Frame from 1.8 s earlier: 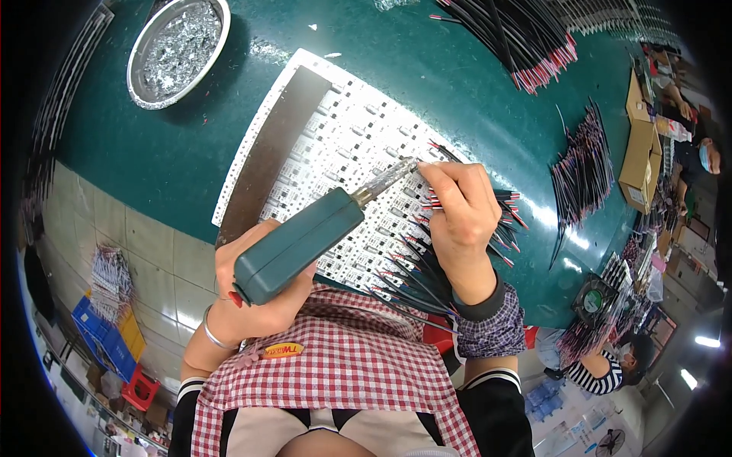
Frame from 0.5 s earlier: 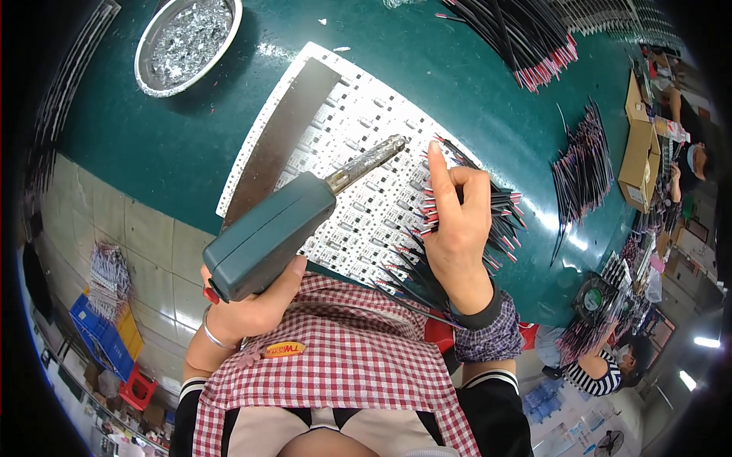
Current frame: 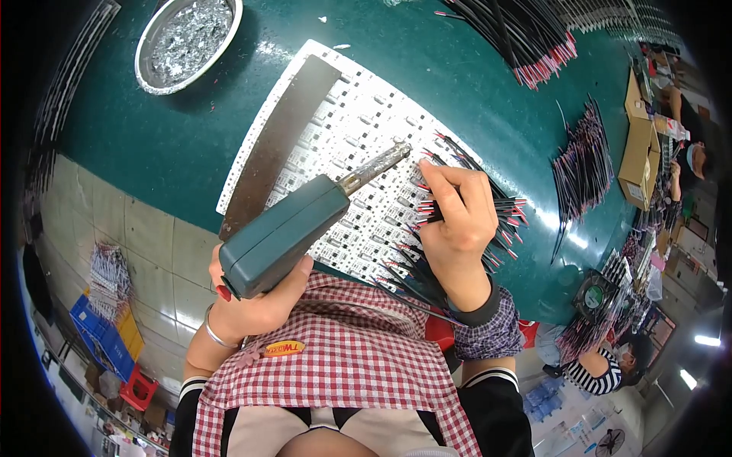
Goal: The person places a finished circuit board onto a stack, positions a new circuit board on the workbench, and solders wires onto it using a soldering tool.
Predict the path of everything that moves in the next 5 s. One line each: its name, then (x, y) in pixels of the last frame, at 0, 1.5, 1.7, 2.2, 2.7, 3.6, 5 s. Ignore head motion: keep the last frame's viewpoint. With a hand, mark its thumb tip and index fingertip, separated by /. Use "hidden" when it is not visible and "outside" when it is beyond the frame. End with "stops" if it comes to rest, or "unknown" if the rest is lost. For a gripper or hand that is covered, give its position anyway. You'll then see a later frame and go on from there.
green soldering gun: (300, 226) (313, 240) (302, 240) (314, 243) (280, 240) (321, 236) (313, 240)
small bunch of black wires with red tips: (469, 209) (466, 210) (466, 209) (464, 209) (508, 237) (468, 213) (462, 225)
left hand: (301, 265)/(307, 262) (302, 273)/(303, 260) (301, 274)/(299, 266) (304, 271)/(304, 257) (297, 276)/(292, 260) (311, 263)/(310, 254) (305, 266)/(308, 255)
right hand: (438, 204)/(429, 163) (438, 204)/(422, 172) (436, 198)/(425, 170) (431, 197)/(422, 172) (484, 223)/(487, 180) (430, 194)/(427, 167) (437, 218)/(422, 181)

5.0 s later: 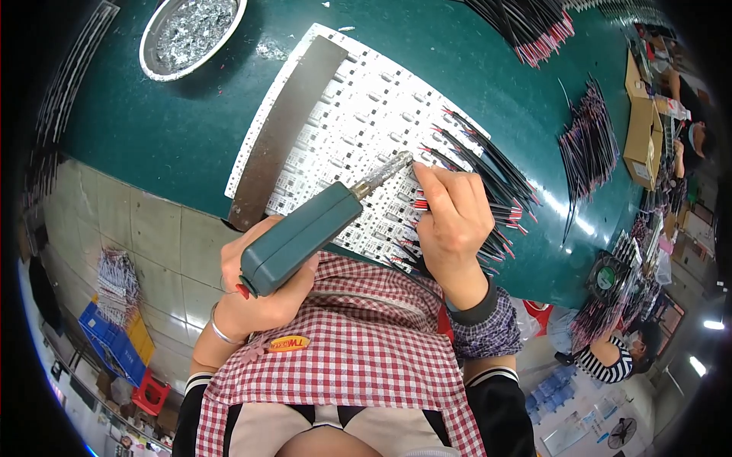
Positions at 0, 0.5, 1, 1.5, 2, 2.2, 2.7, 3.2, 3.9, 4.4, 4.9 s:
green soldering gun: (312, 231) (305, 232) (308, 234) (307, 238) (289, 242) (278, 236) (283, 236) (303, 240) (300, 245) (295, 248) (307, 248)
small bunch of black wires with red tips: (467, 209) (466, 206) (464, 206) (465, 204) (464, 204) (488, 231) (454, 216) (453, 213) stops
left hand: (306, 258)/(308, 246) (302, 263)/(304, 253) (304, 264)/(304, 251) (306, 266)/(304, 251) (297, 271)/(296, 255) (295, 268)/(292, 256) (296, 268)/(294, 259) (300, 269)/(301, 251) (298, 276)/(298, 260) (295, 277)/(294, 259) (300, 271)/(302, 256)
right hand: (440, 203)/(422, 164) (440, 199)/(422, 163) (442, 199)/(421, 163) (442, 196)/(421, 162) (443, 197)/(421, 163) (457, 200)/(458, 169) (432, 212)/(420, 172) (433, 212)/(414, 175) (435, 207)/(415, 174) stops

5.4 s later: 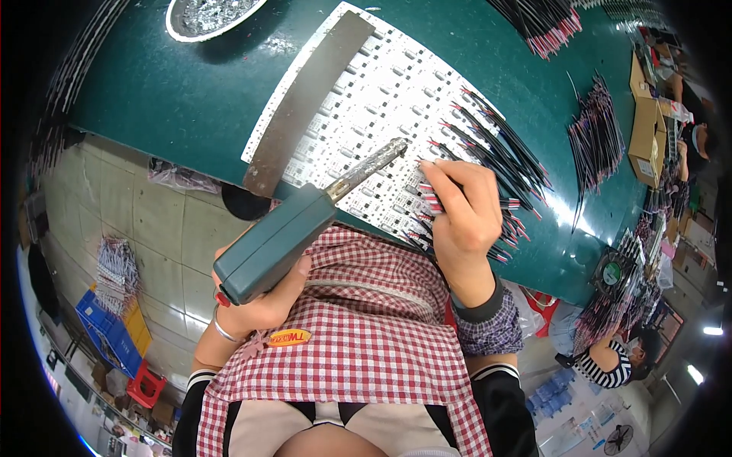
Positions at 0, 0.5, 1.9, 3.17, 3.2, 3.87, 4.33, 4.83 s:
green soldering gun: (291, 233) (293, 232) (310, 240) (290, 246) (288, 246) (293, 240) (314, 238) (293, 240)
right hand: (448, 193)/(432, 160) (436, 206)/(424, 161) (434, 203)/(424, 172) (439, 205)/(423, 171) (439, 205)/(423, 171) (446, 201)/(431, 160) (439, 201)/(424, 169) (438, 203)/(424, 165)

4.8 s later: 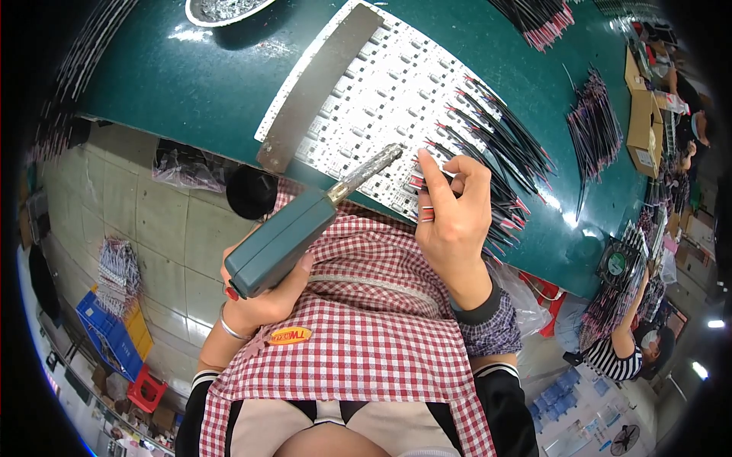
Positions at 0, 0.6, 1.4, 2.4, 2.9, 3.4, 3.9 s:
green soldering gun: (293, 235) (299, 238) (308, 241) (311, 245) (302, 247) (298, 248) (274, 246)
left hand: (304, 262)/(301, 241) (305, 268)/(302, 253) (308, 265)/(309, 248) (307, 266)/(309, 252) (303, 273)/(303, 259) (303, 272)/(305, 259) (298, 277)/(293, 261)
right hand: (437, 197)/(422, 158) (429, 207)/(418, 175) (430, 207)/(418, 176) (432, 205)/(419, 176) (432, 204)/(418, 177) (436, 200)/(417, 175) (439, 200)/(435, 178)

